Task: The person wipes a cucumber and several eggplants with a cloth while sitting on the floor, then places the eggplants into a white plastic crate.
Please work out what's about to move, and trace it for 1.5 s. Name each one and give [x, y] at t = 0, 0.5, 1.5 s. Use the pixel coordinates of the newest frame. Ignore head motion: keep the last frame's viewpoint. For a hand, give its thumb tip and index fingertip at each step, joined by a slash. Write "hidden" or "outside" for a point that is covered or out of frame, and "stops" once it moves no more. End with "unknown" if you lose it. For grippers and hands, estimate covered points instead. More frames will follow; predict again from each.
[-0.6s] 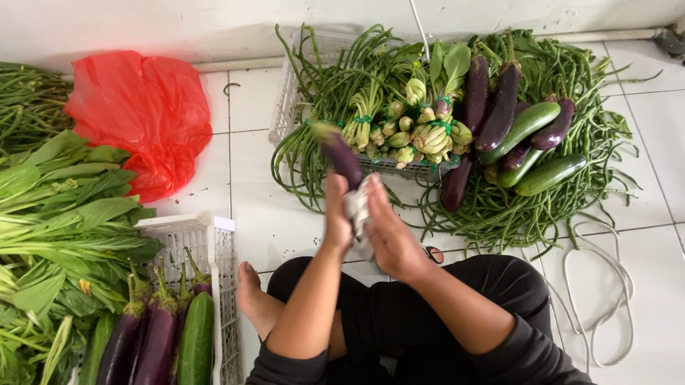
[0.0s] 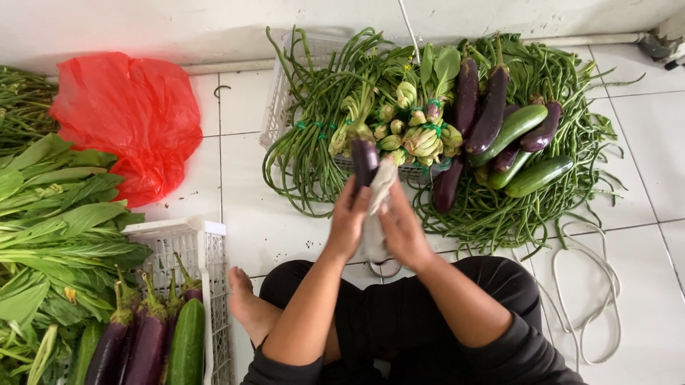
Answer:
purple eggplant: [367, 176] [364, 171] [307, 172]
white cloth: [378, 205] [377, 207] [356, 218]
left hand: [373, 189]/[374, 167] [373, 186]/[361, 164] [322, 180]/[294, 156]
right hand: [377, 198]/[379, 157] [383, 202]/[385, 160] [346, 223]/[353, 193]

